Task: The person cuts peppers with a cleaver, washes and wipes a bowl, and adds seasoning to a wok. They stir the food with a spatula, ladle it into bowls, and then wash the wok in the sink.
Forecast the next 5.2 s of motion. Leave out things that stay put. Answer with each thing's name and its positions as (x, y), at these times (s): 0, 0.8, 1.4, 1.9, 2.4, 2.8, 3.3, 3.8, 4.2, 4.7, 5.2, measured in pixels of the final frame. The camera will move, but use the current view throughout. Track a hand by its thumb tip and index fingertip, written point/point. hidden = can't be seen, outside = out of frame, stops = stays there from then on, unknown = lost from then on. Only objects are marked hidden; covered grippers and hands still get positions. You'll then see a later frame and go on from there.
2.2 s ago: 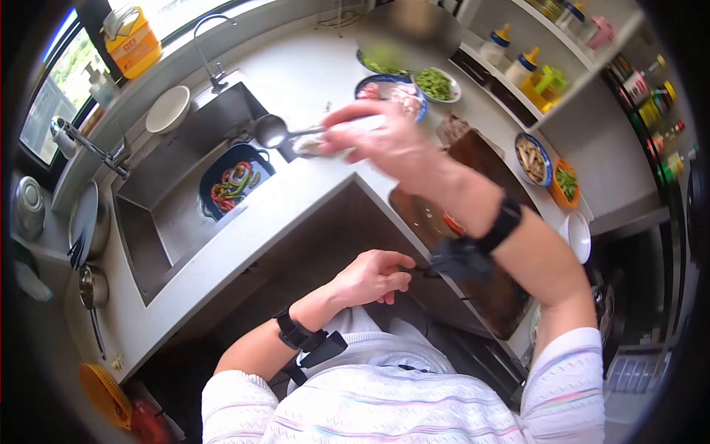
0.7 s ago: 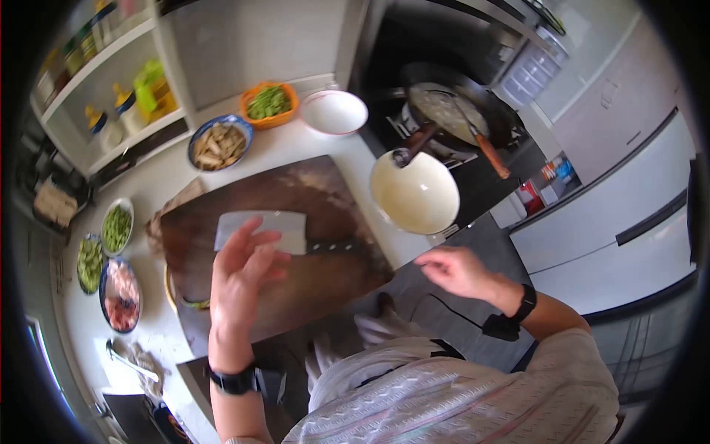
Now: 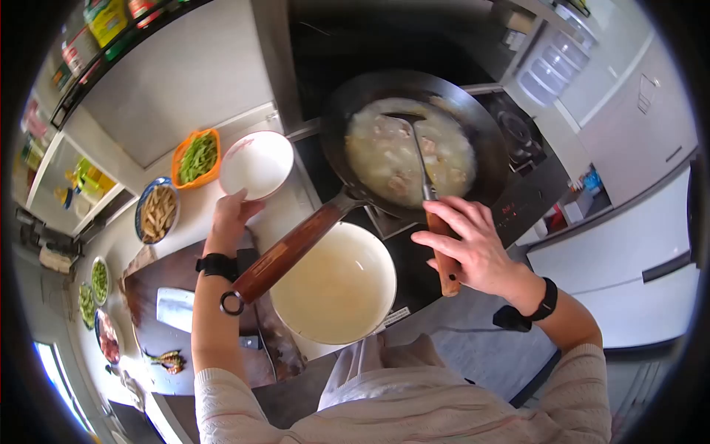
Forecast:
white bowl with red rim: (256, 165) (190, 335) (322, 391) (304, 400) (301, 381) (310, 364) (283, 388) (405, 245) (409, 175) (414, 149) (402, 172)
metal spatula with wooden handle: (428, 194) (523, 143) (517, 171) (517, 171) (517, 171) (517, 171) (559, 133) (522, 145) (532, 125) (559, 126) (573, 113)
left hand: (244, 191)/(251, 194) (205, 380)/(200, 365) (312, 428)/(298, 406) (292, 433)/(279, 410) (286, 417)/(276, 393) (292, 409)/(273, 382) (285, 426)/(265, 419) (379, 308)/(364, 283) (396, 193)/(387, 195) (404, 163)/(398, 166) (393, 218)/(380, 204)
right hand: (441, 261)/(426, 239) (552, 149)/(540, 142) (488, 268)/(478, 255) (281, 253)/(267, 234) (306, 278)/(283, 251) (535, 211)/(527, 197) (569, 143)/(564, 129) (547, 134)/(530, 133) (565, 116)/(547, 115) (589, 119)/(572, 110) (588, 99)/(577, 93)

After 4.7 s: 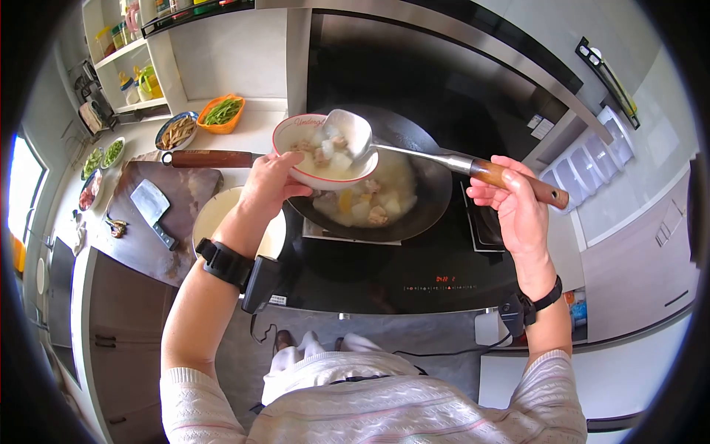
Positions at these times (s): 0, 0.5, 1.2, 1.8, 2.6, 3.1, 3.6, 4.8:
white bowl with red rim: (324, 153) (283, 152) (259, 163) (308, 158) (278, 154) (266, 167) (310, 160) (211, 240)
metal spatula with wooden handle: (446, 160) (492, 163) (437, 204) (458, 145) (461, 179) (435, 181) (452, 147) (464, 198)
left hand: (298, 153)/(303, 160) (247, 168)/(256, 164) (220, 176)/(231, 173) (278, 161)/(287, 164) (237, 168)/(252, 164) (225, 178)/(238, 174) (279, 163)/(289, 165) (182, 247)/(191, 243)
right hand: (512, 173)/(496, 160) (529, 156)/(522, 151) (495, 207)/(479, 203) (542, 153)/(520, 147) (493, 195)/(490, 185) (493, 190)/(479, 186) (539, 160)/(519, 152) (530, 221)/(519, 208)

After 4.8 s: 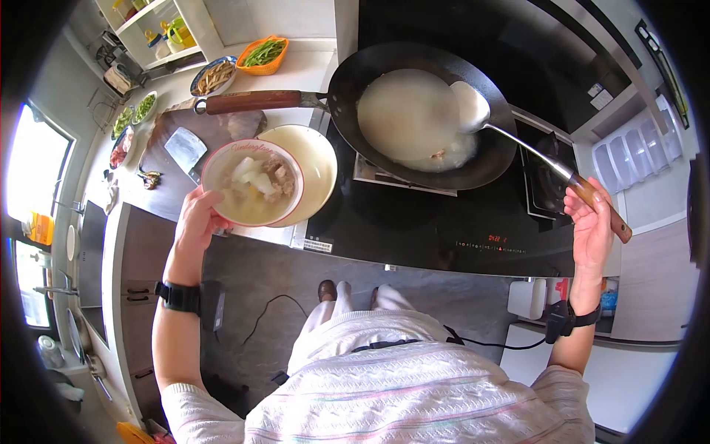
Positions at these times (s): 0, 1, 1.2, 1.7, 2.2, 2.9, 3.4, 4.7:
white bowl with red rim: (252, 183) (233, 167) (242, 163) (358, 104) (394, 91) (306, 88) (337, 97) (315, 85)
metal spatula with wooden handle: (539, 154) (506, 152) (502, 151) (538, 123) (552, 116) (496, 151) (532, 126) (487, 135)
left hand: (219, 192)/(229, 187) (193, 186)/(199, 162) (196, 176)/(207, 162) (318, 86)/(324, 106) (360, 77)/(366, 95) (251, 93)/(270, 101) (289, 92)/(303, 103) (258, 88)/(280, 93)
right hand: (599, 194)/(588, 176) (558, 160)/(545, 154) (555, 165)/(540, 159) (603, 149)/(585, 140) (612, 181)/(607, 152) (552, 155)/(536, 150) (598, 153)/(581, 142) (544, 148)/(531, 142)

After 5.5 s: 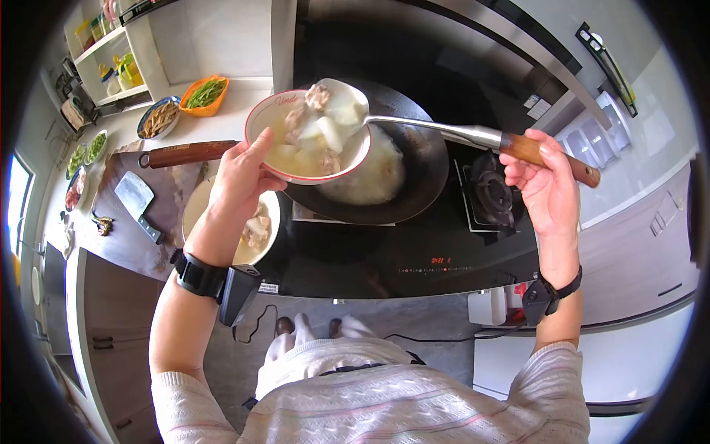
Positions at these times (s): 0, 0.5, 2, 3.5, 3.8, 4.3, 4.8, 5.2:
white bowl with red rim: (306, 138) (253, 163) (188, 230) (251, 141) (244, 153) (285, 140) (293, 135) (244, 146)
metal spatula with wooden handle: (455, 130) (481, 141) (428, 180) (447, 166) (427, 171) (452, 118) (477, 126) (447, 172)
left hand: (267, 130)/(280, 145) (195, 166)/(217, 163) (139, 228)/(153, 224) (196, 134)/(217, 148) (190, 147)/(212, 159) (240, 125)/(254, 149) (247, 123)/(262, 145) (190, 144)/(213, 151)
right hand: (548, 148)/(527, 133) (554, 184)/(543, 165) (485, 186)/(472, 180) (490, 178)/(483, 170) (483, 178)/(470, 174) (541, 139)/(521, 128) (534, 159)/(527, 142) (498, 177)/(487, 171)

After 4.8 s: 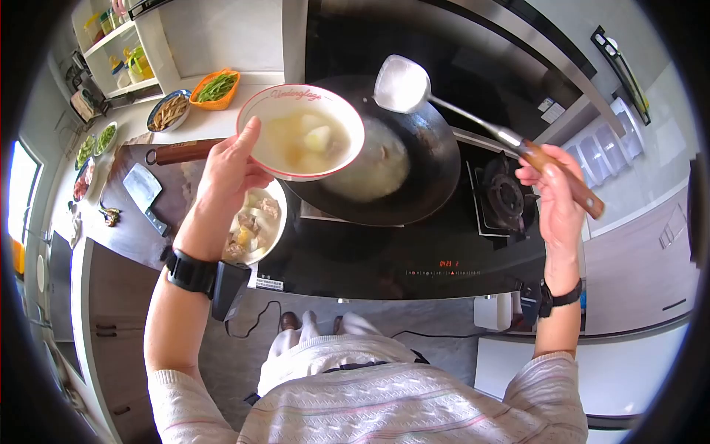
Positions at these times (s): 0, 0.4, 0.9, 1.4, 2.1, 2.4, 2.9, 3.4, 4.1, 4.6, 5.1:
white bowl with red rim: (301, 132) (252, 142) (259, 149) (295, 138) (212, 215) (205, 226) (204, 216) (189, 219) (135, 164) (220, 121) (234, 117)
metal spatula with wooden handle: (490, 128) (458, 175) (449, 154) (456, 131) (476, 168) (471, 181) (478, 192) (482, 190) (471, 122) (203, 88) (159, 126)
left hand: (254, 118)/(269, 141) (195, 139)/(219, 146) (205, 143)/(228, 152) (247, 125)/(265, 147) (156, 210)/(177, 205) (169, 213)/(177, 222) (196, 204)/(167, 188) (172, 225)/(138, 203) (114, 170)/(127, 176) (201, 116)/(204, 128) (177, 123)/(187, 116)
right hand: (548, 165)/(542, 146) (511, 181)/(500, 174) (521, 171)/(504, 163) (555, 151)/(534, 133) (547, 207)/(536, 189) (536, 217)/(527, 201) (538, 235)/(533, 214) (532, 249)/(532, 225) (544, 168)/(535, 149) (170, 93)/(175, 85) (149, 137)/(152, 132)

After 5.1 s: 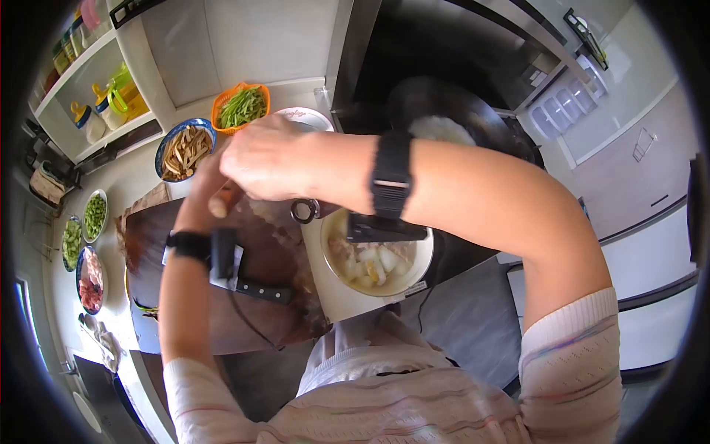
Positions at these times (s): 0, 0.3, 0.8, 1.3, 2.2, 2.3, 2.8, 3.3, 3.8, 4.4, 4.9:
metal spatula with wooden handle: (251, 166) (267, 165) (252, 185) (246, 197) stops
black wok with wooden handle: (449, 122) (449, 122) (449, 122) (449, 122) (455, 142) (454, 142) (442, 136) (448, 131) (440, 126) (436, 119) (425, 113)
left hand: (241, 158)/(242, 147) (209, 214)/(225, 200) (212, 250)/(217, 217) (218, 210)/(210, 195) (495, 309)/(478, 308) (488, 306)/(475, 307) (537, 250)/(532, 253) (554, 255)/(546, 253) (553, 264)/(546, 261) (555, 271)/(548, 265) (552, 275)/(546, 265)
right hand: (255, 185)/(254, 177) (249, 229)/(256, 226) (438, 288)/(447, 285) (443, 278)/(452, 276) (491, 272)/(471, 271) (507, 275)/(500, 274) (530, 271)/(537, 279) (546, 276)/(549, 281) (545, 288)/(545, 289) (544, 294)/(539, 289) (540, 298)/(532, 288)

